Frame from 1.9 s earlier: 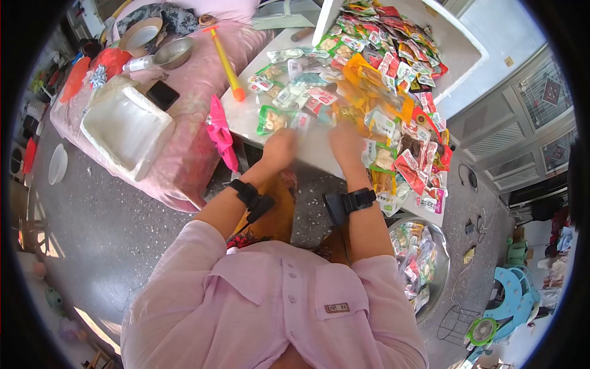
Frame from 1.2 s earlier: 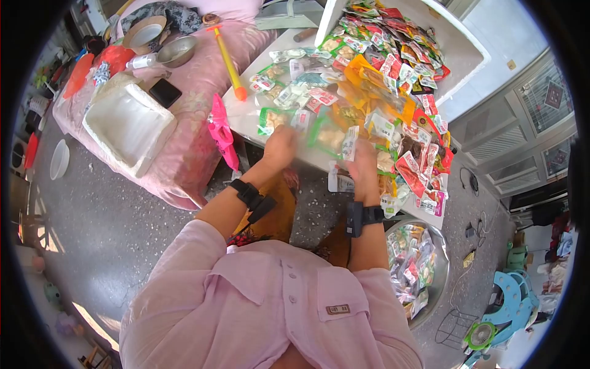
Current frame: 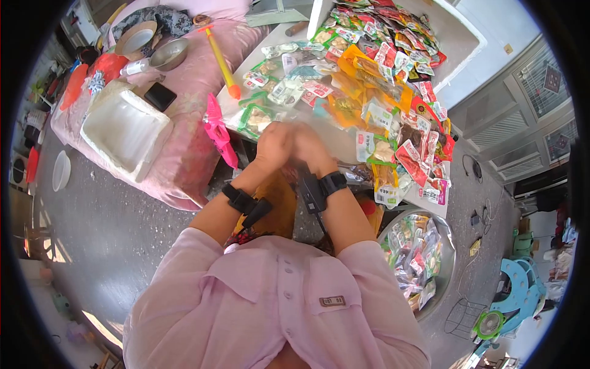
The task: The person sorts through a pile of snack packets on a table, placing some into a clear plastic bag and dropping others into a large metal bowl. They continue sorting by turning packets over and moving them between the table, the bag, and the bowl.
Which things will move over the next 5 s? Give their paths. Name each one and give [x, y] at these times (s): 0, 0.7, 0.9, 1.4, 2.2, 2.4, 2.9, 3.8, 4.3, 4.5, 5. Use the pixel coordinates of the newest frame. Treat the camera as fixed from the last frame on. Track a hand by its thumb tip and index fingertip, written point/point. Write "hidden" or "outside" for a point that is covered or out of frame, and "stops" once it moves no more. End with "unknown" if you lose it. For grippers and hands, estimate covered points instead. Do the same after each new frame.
clear plastic bag with green packets: [265, 120] [268, 120] [266, 119] [274, 120] [273, 129] stops
green-edged snack packet: [261, 119] [262, 123] [261, 123] [266, 125] [268, 132] stops
green packet of pale round snacks: [261, 81] [261, 81] [261, 81] [261, 81] [277, 78] [281, 77] [292, 75] [315, 182] [329, 179] [333, 185] [348, 177]
dark snack packet with white label: [354, 173] [347, 170] [360, 157] [368, 165] hidden hidden hidden hidden hidden hidden hidden
left hand: [291, 132]/[291, 130] [289, 137]/[288, 135] [289, 136]/[289, 136] [293, 141]/[294, 139] [270, 97]/[279, 84] [275, 96]/[283, 81] [286, 81]/[287, 79] [318, 155]/[318, 160] [310, 159]/[311, 154] [313, 167]/[316, 166] [304, 145]/[295, 133]
right hand: [285, 131]/[282, 130] [336, 179]/[336, 167] [343, 156]/[342, 149] [333, 154]/[337, 147] [320, 158]/[321, 147] [319, 157]/[321, 146] [320, 158]/[323, 147] [329, 168]/[334, 154] [338, 187]/[336, 174] [346, 189]/[341, 173] [362, 183]/[358, 167]

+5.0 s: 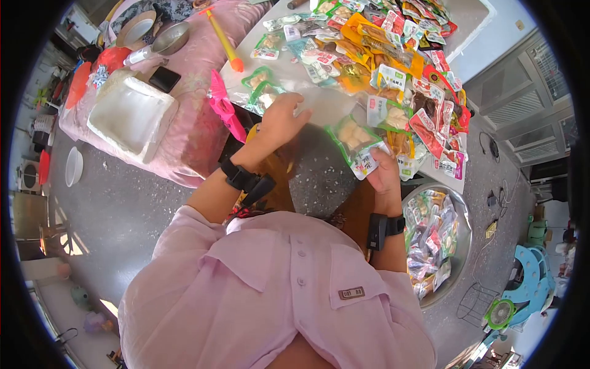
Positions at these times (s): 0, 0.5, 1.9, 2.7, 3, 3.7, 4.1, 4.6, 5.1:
clear plastic bag with green packets: [264, 93] [281, 95] [265, 89] [286, 88] [295, 53] [317, 86] [316, 85] [310, 122] [364, 199]
green packet of pale round snacks: [357, 143] [349, 136] [277, 90] hidden hidden hidden hidden hidden hidden
left hand: [309, 110]/[299, 99] [296, 105]/[292, 102] [296, 117]/[297, 113] [285, 79]/[283, 77] [286, 44]/[284, 48] [307, 64]/[307, 66] [308, 59]/[306, 62] [306, 102]/[305, 87] [314, 164]/[318, 162]
right hand: [373, 149]/[368, 133] [363, 136]/[359, 126] [304, 98]/[299, 98] [315, 90]/[315, 84] [324, 40]/[322, 32] [334, 59]/[338, 47] [340, 55]/[344, 45] [336, 69]/[345, 61] [352, 198]/[358, 175]

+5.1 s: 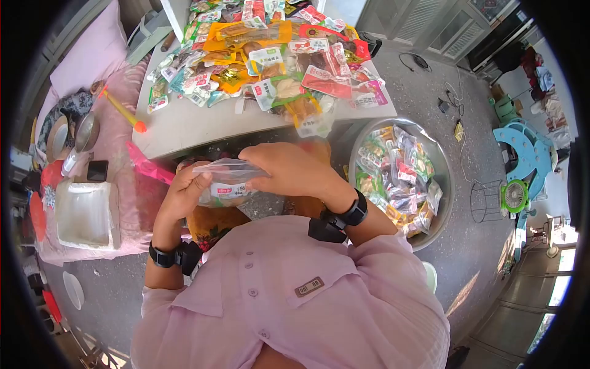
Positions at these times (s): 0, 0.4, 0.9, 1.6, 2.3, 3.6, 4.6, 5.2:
clear plastic bag with green packets: [228, 180] [299, 183] [402, 192] [443, 229] [422, 219] hidden hidden hidden
clear plastic zip bag: hidden hidden hidden hidden hidden [86, 221] [197, 160] [190, 140]
left hand: [210, 174]/[218, 170] [236, 167]/[247, 162] [233, 173]/[237, 171] [233, 167]/[237, 164] [232, 169]/[236, 166] [92, 221]/[94, 222] [177, 167]/[175, 161] [215, 166]/[206, 155]
right hand: [253, 183]/[248, 160] [319, 183]/[320, 181] [407, 197]/[408, 198] [449, 231]/[450, 233] [427, 231]/[427, 232] [326, 154]/[326, 153] [208, 151]/[205, 150] [215, 149]/[210, 149]

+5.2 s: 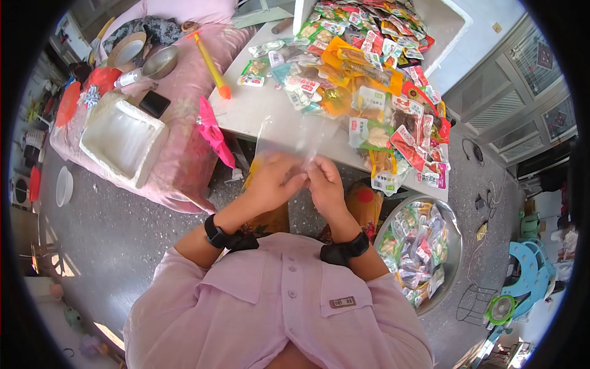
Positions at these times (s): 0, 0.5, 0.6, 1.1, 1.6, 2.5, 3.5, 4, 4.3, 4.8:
clear plastic zip bag: [290, 143] [295, 158] [296, 159] [283, 163] [264, 119] [273, 115] [262, 120] stops
green packet with pale slices and white label: [372, 135] [372, 135] [372, 135] [372, 135] [372, 135] [372, 134] [341, 136] [329, 136] [327, 138] [320, 125]
left hand: [303, 180]/[300, 165] [307, 183]/[305, 178] [307, 183]/[306, 178] [299, 183]/[298, 182] [262, 138]/[260, 138] [290, 135]/[287, 134] [292, 136]/[291, 135] [290, 136]/[286, 135] [287, 134]/[285, 133] [286, 132]/[284, 130]
right hand: [310, 164]/[304, 161] [314, 172]/[306, 170] [313, 172]/[306, 170] [305, 172]/[301, 173] [274, 132]/[272, 134] [351, 131]/[367, 123] [363, 140]/[362, 131] [353, 141]/[350, 131] [348, 142]/[347, 133] [337, 131]/[338, 124]

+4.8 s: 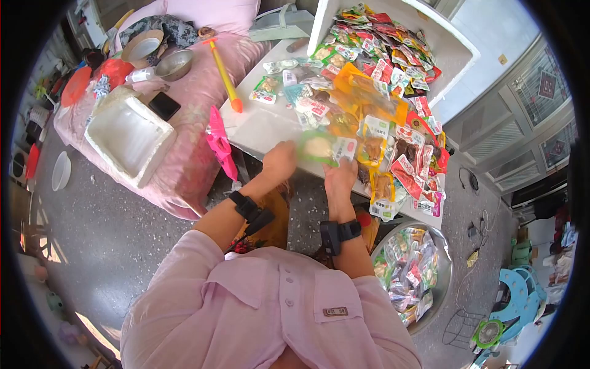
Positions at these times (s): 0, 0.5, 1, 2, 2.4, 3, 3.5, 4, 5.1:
green packet with pale slices and white label: [326, 149] [298, 154] [283, 137] [286, 139] [286, 138] [282, 141] stops
yellow snack packet with white label: [383, 196] [383, 196] [383, 196] [385, 164] [384, 168] [381, 174] stops
left hand: [293, 152]/[292, 150] [299, 164]/[297, 162] [296, 157]/[297, 154] [297, 160]/[297, 156] [297, 160]/[297, 158] [355, 189]/[359, 182] outside [182, 124]/[178, 124] [133, 129]/[131, 134]
right hand: [342, 156]/[344, 150] [316, 166]/[312, 165] [299, 157]/[297, 155] [373, 175]/[387, 164] [375, 194]/[390, 188] [362, 197]/[371, 190] [333, 202]/[336, 196] [332, 206]/[335, 199] [330, 204]/[332, 199]

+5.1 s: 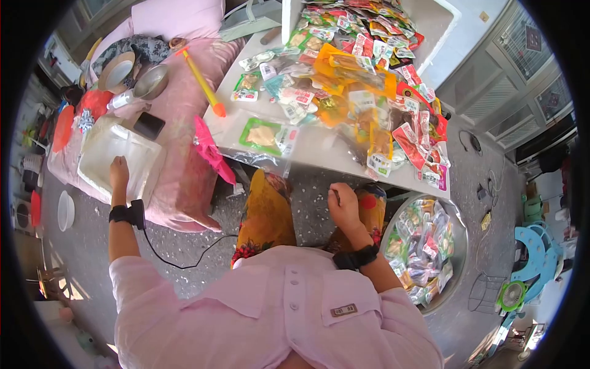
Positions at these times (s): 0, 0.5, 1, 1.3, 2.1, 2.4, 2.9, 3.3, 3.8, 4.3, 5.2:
clear plastic zip bag: [118, 153] [225, 137] [256, 159] [269, 136] [267, 139] [268, 136] [270, 135] [274, 138] [273, 131] stops
yellow snack packet with white label: [380, 152] [380, 152] [380, 152] [380, 152] [383, 148] [381, 145] [334, 164] [321, 147] [276, 130] [273, 125] [272, 126]
yellow snack packet with white label: [363, 113] [363, 113] [363, 113] [363, 113] [363, 113] [363, 113] [363, 113] [363, 113] [363, 113] [367, 122] [346, 142]
left hand: [122, 157]/[122, 161] [251, 155]/[250, 156] [290, 169]/[291, 172] [277, 150]/[276, 147] [296, 157]/[293, 157] [297, 153]/[294, 151] [299, 154]/[296, 153] [309, 158]/[309, 153] [303, 154]/[301, 151] [296, 149]/[294, 149] [300, 142]/[296, 142]
right hand: [332, 193]/[332, 188] [295, 165]/[294, 159] [296, 164]/[293, 162] [299, 153]/[296, 156] [377, 160]/[380, 150] [401, 150]/[399, 145] [356, 158]/[351, 153] [341, 146]/[335, 139] [305, 137]/[300, 133] [371, 108]/[377, 101] [359, 144]/[360, 135]

